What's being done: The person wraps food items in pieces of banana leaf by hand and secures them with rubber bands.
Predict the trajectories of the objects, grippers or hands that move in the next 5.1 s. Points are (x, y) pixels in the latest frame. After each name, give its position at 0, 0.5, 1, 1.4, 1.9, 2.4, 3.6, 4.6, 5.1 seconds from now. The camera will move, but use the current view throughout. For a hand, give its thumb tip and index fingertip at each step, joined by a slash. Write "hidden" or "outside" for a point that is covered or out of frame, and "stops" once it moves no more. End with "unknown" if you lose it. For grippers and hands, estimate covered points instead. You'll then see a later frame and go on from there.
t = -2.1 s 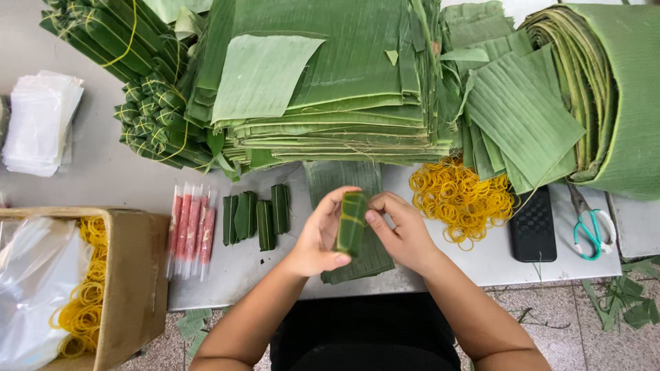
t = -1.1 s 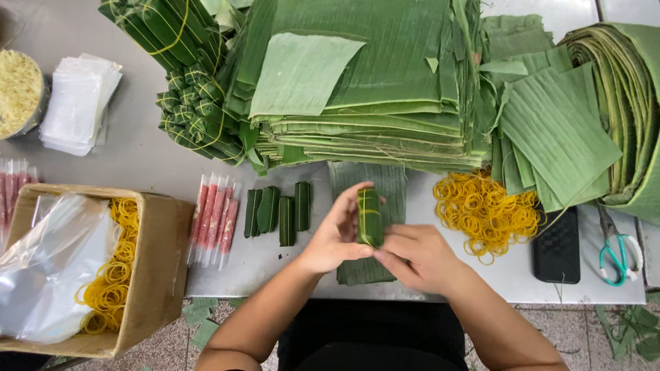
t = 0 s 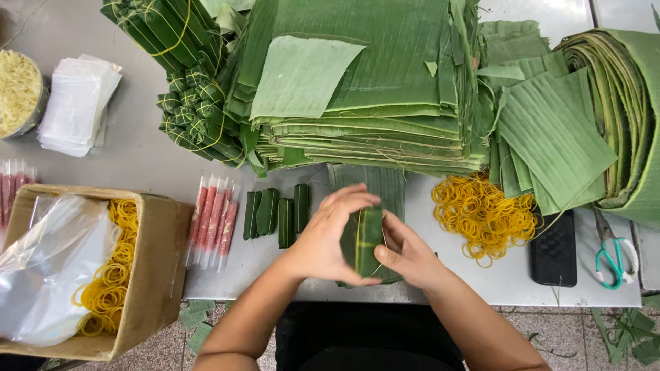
banana leaf parcel with yellow band: (368, 241) (284, 237) (260, 212) stops
small pale banana leaf piece: (301, 76) (301, 76) (304, 68) (304, 72) (308, 168) hidden (388, 266) hidden hidden
dark green banana leaf sheet: (384, 60) (384, 60) (384, 60) (375, 52) (318, 79) (56, 227) (346, 187) (369, 246) (365, 276)
yellow rubber band: (361, 242) (280, 239) hidden hidden hidden hidden hidden hidden hidden
left hand: (378, 275)/(372, 202) (288, 269)/(272, 203) (274, 230)/(267, 195) (270, 195)/(278, 181) (292, 172)/(306, 156) (220, 192)/(230, 168) (366, 254)/(381, 236) (338, 215)/(370, 217) (379, 270)/(384, 264)
right hand: (380, 249)/(369, 214) (329, 189)/(333, 185) (276, 130)/(292, 104) (278, 119)/(285, 118) (343, 234)/(317, 185) (436, 113)/(415, 89) (425, 262)/(384, 241) (378, 280)/(360, 257) (369, 249)/(385, 242)

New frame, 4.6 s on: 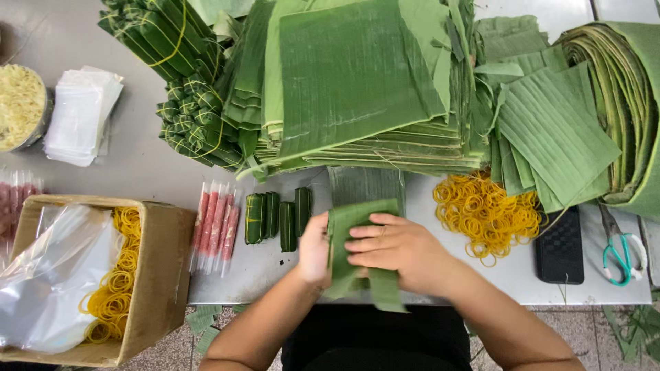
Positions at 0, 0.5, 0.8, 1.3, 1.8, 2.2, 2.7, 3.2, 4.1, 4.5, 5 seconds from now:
dark green banana leaf sheet: (363, 247) (361, 278) (354, 246) (368, 252) (387, 248) (378, 223) (372, 210) stops
pink meat stick in plastic: hidden hidden hidden hidden hidden hidden hidden hidden hidden (226, 241) (362, 229)
cardboard box of bags and rubber bands: (93, 278) (93, 278) (93, 278) (93, 278) (93, 278) (93, 278) (93, 278) (91, 280) (86, 291) (101, 285) (101, 285)
left hand: (332, 217)/(364, 218) (375, 272)/(379, 265) (355, 245)/(362, 244) (372, 241)/(384, 236) (386, 242)/(392, 237) (309, 231)/(306, 213) (204, 217)/(201, 217) (218, 197)/(207, 202) (167, 234)/(161, 256) (243, 244)/(242, 239) (334, 226)/(350, 228)
right hand: (372, 282)/(353, 260) (364, 250)/(380, 243) (382, 223)/(379, 217) (406, 220)/(406, 214) (470, 257)/(482, 221) (396, 242)/(383, 224) (385, 242)/(372, 223) (377, 256)/(359, 235) (377, 253)/(358, 231) (366, 260)/(359, 228) (394, 229)/(391, 241)

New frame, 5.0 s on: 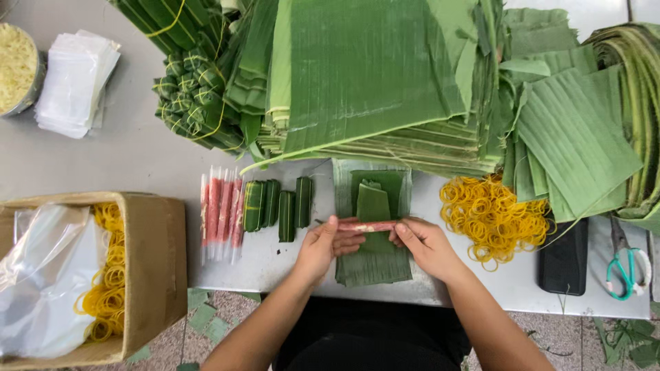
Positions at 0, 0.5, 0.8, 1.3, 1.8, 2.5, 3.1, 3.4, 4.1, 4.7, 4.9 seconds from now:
dark green banana leaf sheet: (375, 201) (376, 203) (374, 199) (376, 195) (372, 194) (380, 226) (376, 229) (377, 221) hidden hidden hidden
banana leaf wrapper parcel: (372, 247) (372, 247) (372, 247) (372, 247) (376, 232) (377, 225) (376, 229) (376, 222) (373, 200) (374, 174) (383, 219)
pink meat stick in plastic: (366, 226) (371, 229) (367, 223) (360, 213) (354, 204) hidden hidden hidden hidden hidden hidden
left hand: (337, 220)/(353, 223) (364, 229)/(353, 225) (370, 239)/(367, 224) (373, 229)/(370, 214) (372, 294)/(379, 269) (373, 235)/(374, 227) (370, 249)/(370, 234) (370, 237)/(368, 223) (366, 211)/(366, 195) (367, 187)/(364, 164) (391, 239)/(393, 208)
right hand: (399, 229)/(395, 240) (385, 247)/(386, 227) (385, 235)/(383, 221) (385, 226)/(385, 212) (386, 223)/(381, 202) (386, 244)/(385, 229) (381, 252)/(381, 231) (387, 246)/(380, 230) (382, 214)/(378, 194) (381, 189)/(382, 160) (398, 223)/(395, 185)

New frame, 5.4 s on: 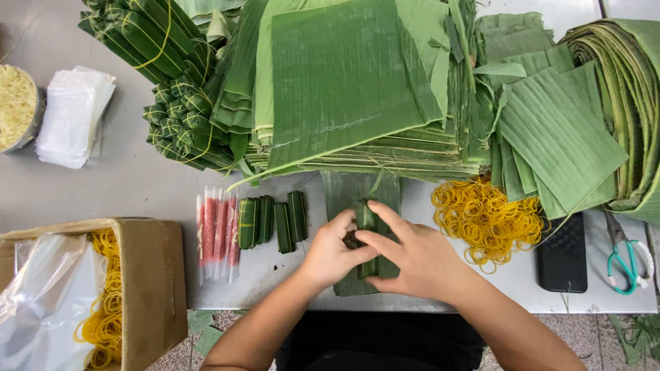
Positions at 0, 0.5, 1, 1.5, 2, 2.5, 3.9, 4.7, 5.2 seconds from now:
banana leaf wrapper parcel: (366, 239) (362, 233) (370, 241) (376, 249) (383, 253) (375, 253) (338, 253) (341, 272) (253, 222)
yellow rubber band: hidden hidden hidden hidden hidden hidden (345, 253) (352, 273) hidden
left hand: (378, 251)/(371, 222) (374, 269)/(367, 204) (349, 225)/(386, 235) (370, 276)/(381, 218) (390, 277)/(382, 223) (380, 286)/(372, 215) (369, 264)/(324, 225) (352, 313)/(362, 232) (288, 255)/(273, 209)
right hand: (373, 278)/(361, 231) (369, 268)/(363, 223) (361, 235)/(359, 223) (388, 223)/(377, 217) (408, 220)/(378, 219) (463, 199)/(464, 194) (397, 236)/(371, 209) (377, 241)/(364, 244) (330, 174)/(330, 163)

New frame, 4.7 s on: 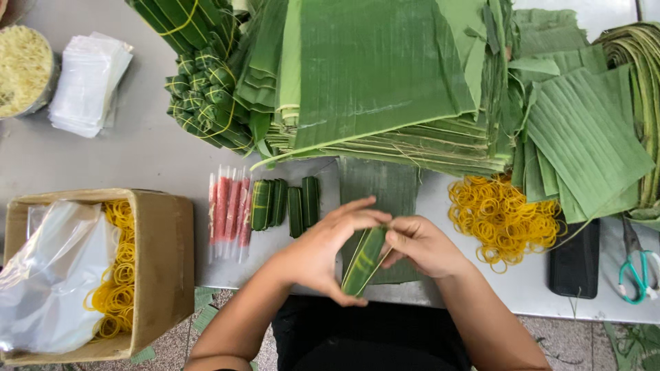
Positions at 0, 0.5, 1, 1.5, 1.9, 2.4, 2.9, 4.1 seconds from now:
large glossy banana leaf sheet: (379, 64) (379, 64) (327, 139) (355, 210) (247, 169) (365, 194) (356, 206) (269, 196)
banana leaf wrapper parcel: (364, 261) (278, 203) (282, 209) (286, 214) stops
left hand: (363, 302)/(380, 223) (299, 241)/(288, 193) (296, 180)/(313, 169) (328, 220)/(331, 204) (251, 227)/(242, 206) (334, 213)/(340, 191) (322, 191)/(335, 194) (281, 192)/(290, 166)
right hand: (390, 233)/(375, 236) (355, 161)/(357, 150) (357, 257)/(362, 227) (472, 138)/(446, 136) (461, 165)/(409, 146) (413, 216)/(408, 202) (400, 218)/(408, 201) (387, 240)/(378, 229)

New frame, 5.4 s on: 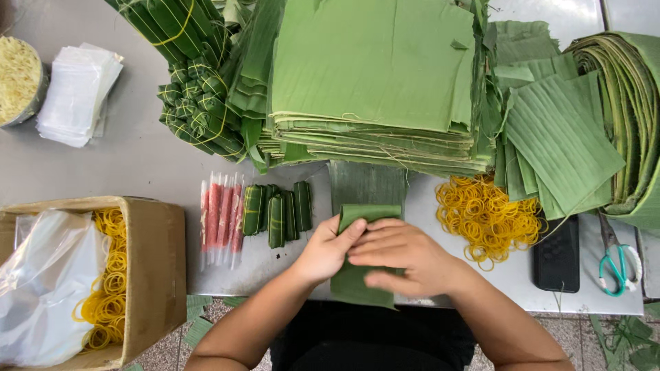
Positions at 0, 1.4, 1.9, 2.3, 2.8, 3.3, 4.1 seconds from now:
large glossy banana leaf sheet: (366, 253) (360, 214) (385, 211) stops
pink meat stick in plastic: hidden (264, 233) (385, 248) (385, 245) (391, 248) (371, 240) (368, 238)
left hand: (361, 222)/(374, 221) (270, 229)/(270, 210) (379, 237)/(388, 243) (376, 241)/(385, 240) (377, 244)/(385, 241) (349, 236)/(359, 233) (347, 230)/(359, 238)
right hand: (369, 290)/(355, 262) (353, 258)/(351, 239) (533, 255)/(552, 253) (592, 213)/(583, 223) (535, 204)/(538, 203) (420, 243)/(421, 242) (397, 234)/(397, 244)

